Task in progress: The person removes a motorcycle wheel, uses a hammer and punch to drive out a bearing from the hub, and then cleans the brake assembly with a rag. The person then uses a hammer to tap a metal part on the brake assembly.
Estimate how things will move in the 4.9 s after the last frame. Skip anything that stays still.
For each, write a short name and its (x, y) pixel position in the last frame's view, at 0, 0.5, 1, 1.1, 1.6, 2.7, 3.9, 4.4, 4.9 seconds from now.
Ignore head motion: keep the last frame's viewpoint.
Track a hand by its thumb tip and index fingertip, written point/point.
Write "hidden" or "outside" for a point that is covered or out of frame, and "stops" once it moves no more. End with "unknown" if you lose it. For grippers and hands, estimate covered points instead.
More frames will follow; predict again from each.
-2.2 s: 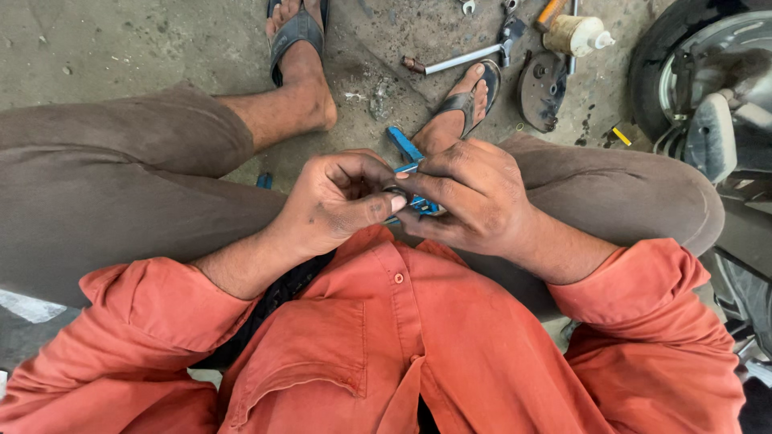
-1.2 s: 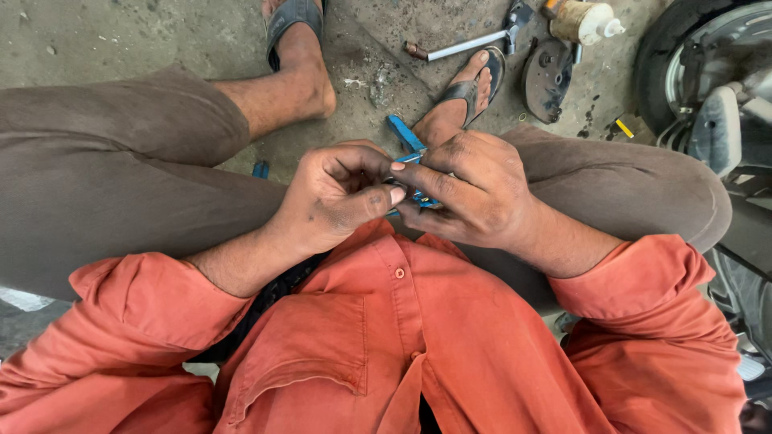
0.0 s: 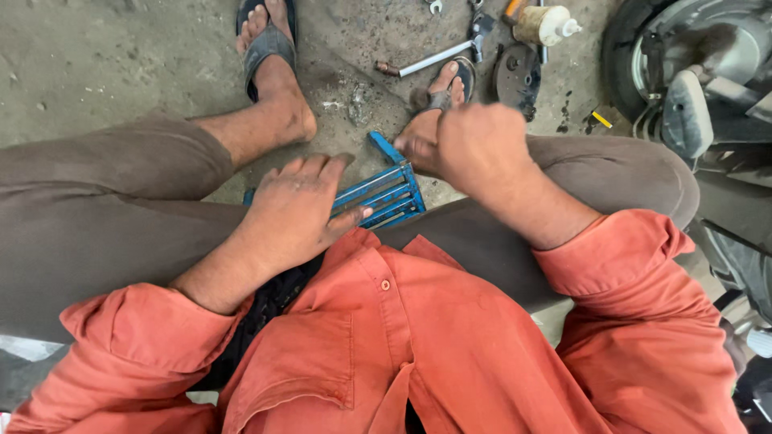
black rag: (265, 311) (278, 295) (337, 175) (361, 124) (405, 112) (335, 174) (341, 175) (357, 194) (359, 202)
left hand: (362, 216)/(344, 158) (317, 262)/(311, 237) (283, 135)/(300, 106) (299, 136)/(339, 137) (338, 206)/(346, 196) (320, 150)/(357, 113) (394, 153)/(407, 165) (399, 139)/(400, 172) (358, 210)/(337, 192)
right hand: (405, 161)/(446, 145) (396, 215)/(411, 193) (352, 275)/(335, 167) (365, 240)/(384, 117) (464, 62)/(513, 6) (402, 101)/(363, 89) (356, 213)/(346, 142) (373, 217)/(375, 143) (433, 210)/(406, 181)

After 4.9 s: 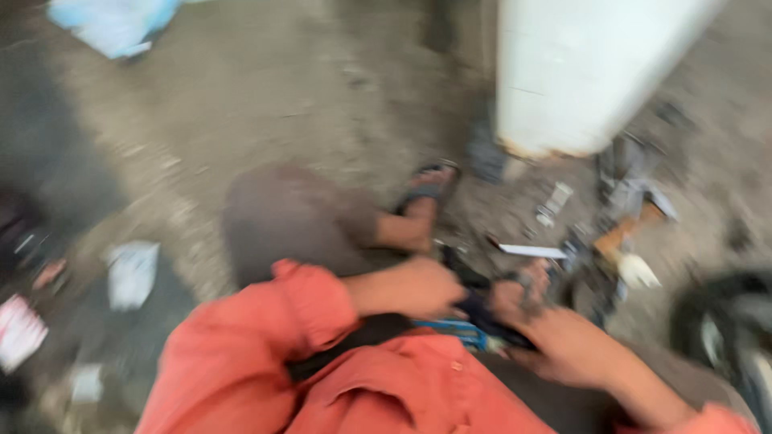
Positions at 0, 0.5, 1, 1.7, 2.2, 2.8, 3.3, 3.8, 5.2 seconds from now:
black rag: (480, 307) (479, 290) (455, 256) (456, 276) (429, 255) (448, 256) (451, 257) (435, 229) (307, 248)
chrome socket wrench: (533, 251) (533, 251) (533, 251) (533, 251) (533, 251) (533, 251) (533, 251) (533, 251) (571, 206)
left hand: (456, 323)/(443, 303) (465, 264)/(490, 279) (452, 263)/(463, 237) (472, 294)/(476, 266) (435, 268)/(431, 272) (458, 266)/(463, 256) (461, 266)/(464, 256) (445, 245)/(445, 226) (336, 265)/(329, 244)
right hand: (514, 355)/(501, 322) (496, 345)/(487, 326) (502, 305)/(508, 264) (472, 294)/(471, 277) (473, 337)/(473, 321) (482, 344)/(486, 325) (484, 342)/(487, 323) (525, 286)/(527, 277) (553, 206)/(571, 210)

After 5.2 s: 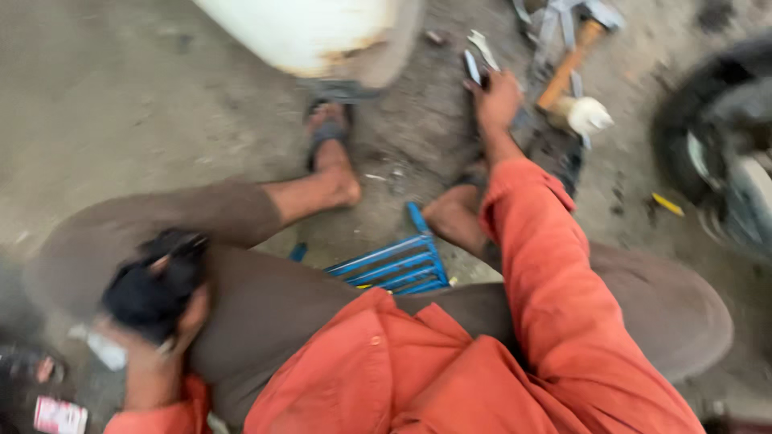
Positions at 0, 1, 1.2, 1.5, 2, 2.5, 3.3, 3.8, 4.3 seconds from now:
black rag: (157, 287) (186, 288) (189, 291) (191, 292) (187, 298) (270, 289) (362, 262) (398, 162) (397, 160)
round brake backing plate: (557, 154) (553, 158) (552, 159) (553, 159) (548, 177) (422, 128) (385, 214) (427, 118) (434, 121)
chrome socket wrench: (473, 69) (494, 93) stops
left hand: (212, 282)/(181, 269) (228, 290)/(203, 284) (231, 295)/(206, 286) (234, 302)/(210, 289) (237, 310)/(212, 293) (297, 326)/(275, 297) (369, 220)/(362, 220) (400, 133)/(400, 119) (402, 140)/(397, 129)
right hand: (461, 76)/(484, 70) (519, 196)/(555, 168) (523, 193)/(559, 153) (540, 195)/(565, 156) (543, 174)/(554, 143) (437, 121)/(426, 94) (403, 233)/(410, 202) (429, 151)/(430, 114) (429, 143)/(420, 114)

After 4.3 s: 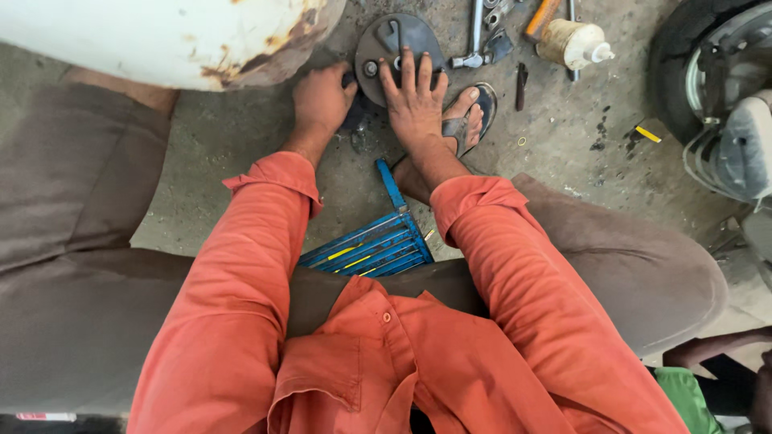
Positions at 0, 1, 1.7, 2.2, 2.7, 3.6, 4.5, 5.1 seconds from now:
black rag: (356, 108) (314, 188) (321, 195) (321, 189) (318, 271) (360, 266) (368, 257) (326, 198)
flat metal brake lever arm: (507, 1) (507, 1) outside outside outside outside outside outside
left hand: (359, 82)/(350, 67) (339, 237)/(312, 176) (329, 219)/(304, 196) (334, 216)/(301, 183) (281, 241)/(331, 238) (336, 314)/(357, 265) (354, 305)/(369, 259) (354, 193)/(360, 181)
right hand: (393, 84)/(379, 47) (334, 206)/(324, 197) outside outside outside outside outside (479, 18)/outside

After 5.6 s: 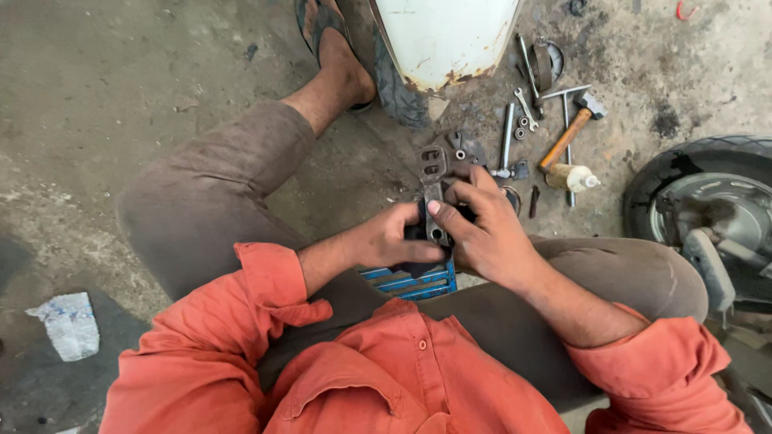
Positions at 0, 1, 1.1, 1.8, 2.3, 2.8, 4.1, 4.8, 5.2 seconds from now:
black rag: (422, 241) (391, 189) (366, 156) (389, 181) (399, 192) (394, 237) (413, 203) (417, 216) (415, 215)
flat metal brake lever arm: (434, 195) (449, 182) (450, 182) (435, 205) (436, 201) (426, 218) (434, 180) (432, 185) (428, 190)
wooden-handled hammer: (571, 133) (571, 133) (571, 133) (571, 133) (571, 133) (571, 133) (571, 133) (571, 133) (561, 146)
left hand: (431, 232)/(439, 235) (397, 178)/(369, 198) (392, 171)/(367, 188) (408, 188)/(389, 172) (403, 190)/(396, 176) (410, 207)/(414, 203) (437, 168)/(424, 177) (437, 181)/(427, 190) (434, 183)/(425, 193)
right hand: (433, 210)/(450, 212) (462, 194)/(446, 193) (464, 197)/(447, 191) (451, 220)/(429, 214) (435, 237)/(431, 202) (422, 246)/(424, 212) (434, 185)/(436, 180) (428, 196)/(430, 192) unknown

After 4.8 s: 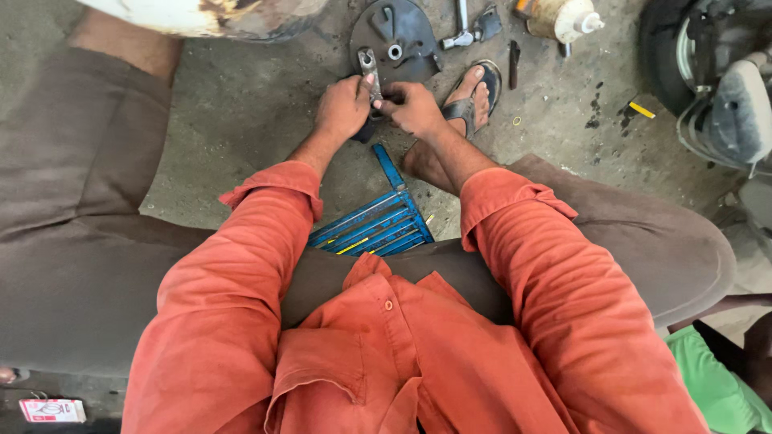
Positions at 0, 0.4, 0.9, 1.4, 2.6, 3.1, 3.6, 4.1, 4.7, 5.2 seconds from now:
wooden-handled hammer: (523, 5) (518, 12) (513, 19) (509, 24) (356, 82) (364, 87) (357, 78) (364, 78) (370, 77) (374, 77)
left hand: (376, 69)/(369, 83) (373, 73)/(367, 88) (375, 82)/(371, 96) (377, 68)/(373, 80) (380, 60)/(378, 76) (381, 61)/(374, 77) (382, 67)/(373, 82) (394, 111)/(367, 85) (403, 98)/(389, 87) (403, 94)/(388, 85)

